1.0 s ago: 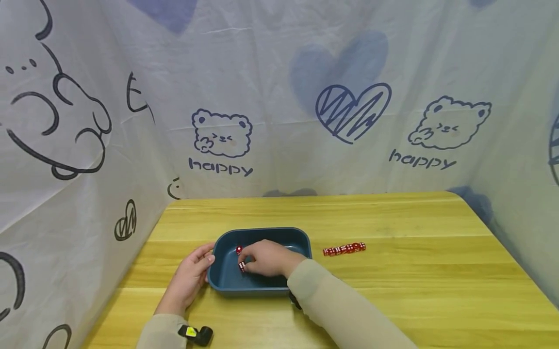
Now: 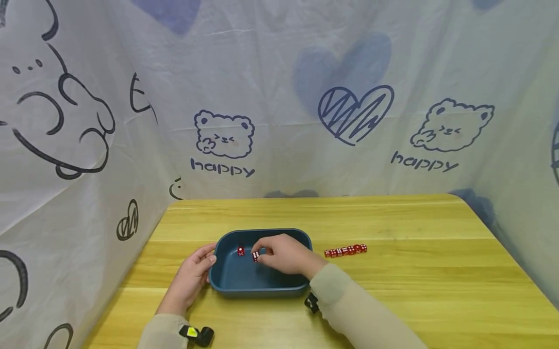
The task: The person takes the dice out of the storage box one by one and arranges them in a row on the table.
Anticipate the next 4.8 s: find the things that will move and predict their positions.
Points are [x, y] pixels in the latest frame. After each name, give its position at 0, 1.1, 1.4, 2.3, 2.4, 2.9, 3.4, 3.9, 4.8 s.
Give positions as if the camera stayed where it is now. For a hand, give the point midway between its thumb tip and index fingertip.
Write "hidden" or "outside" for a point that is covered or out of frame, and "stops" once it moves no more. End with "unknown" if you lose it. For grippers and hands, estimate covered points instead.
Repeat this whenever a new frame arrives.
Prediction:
red die with white dots: [255, 256] [291, 242] [309, 241] [355, 243] [359, 243] [371, 244] stops
right hand: [254, 252] [287, 238] [305, 237] [349, 238] [353, 238] [363, 238] [360, 242] stops

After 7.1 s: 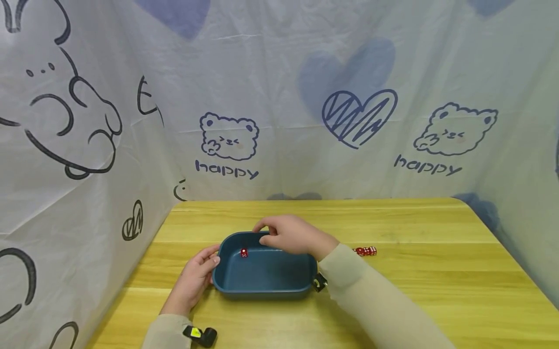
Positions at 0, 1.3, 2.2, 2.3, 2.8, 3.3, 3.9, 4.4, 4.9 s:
red die with white dots: [244, 252] [244, 252] [251, 264] [251, 264] [248, 258] [243, 247] [248, 234] [268, 225] [305, 228]
right hand: [256, 235] [247, 249] [251, 261] [251, 261] [246, 255] [240, 245] [246, 233] [264, 224] [300, 226]

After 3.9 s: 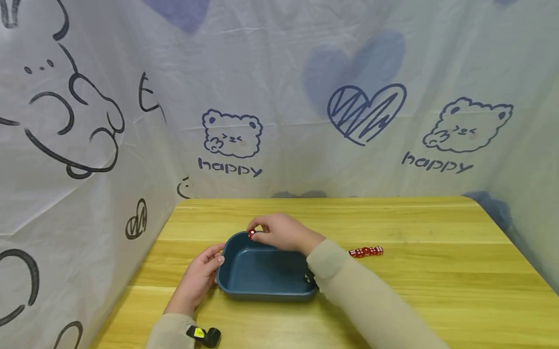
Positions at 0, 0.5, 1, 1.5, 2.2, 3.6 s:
red die with white dots: [252, 234] [271, 224] [310, 227] [341, 233] [372, 240] [385, 249]
right hand: [250, 232] [268, 223] [304, 226] [332, 231] [362, 236] [374, 246]

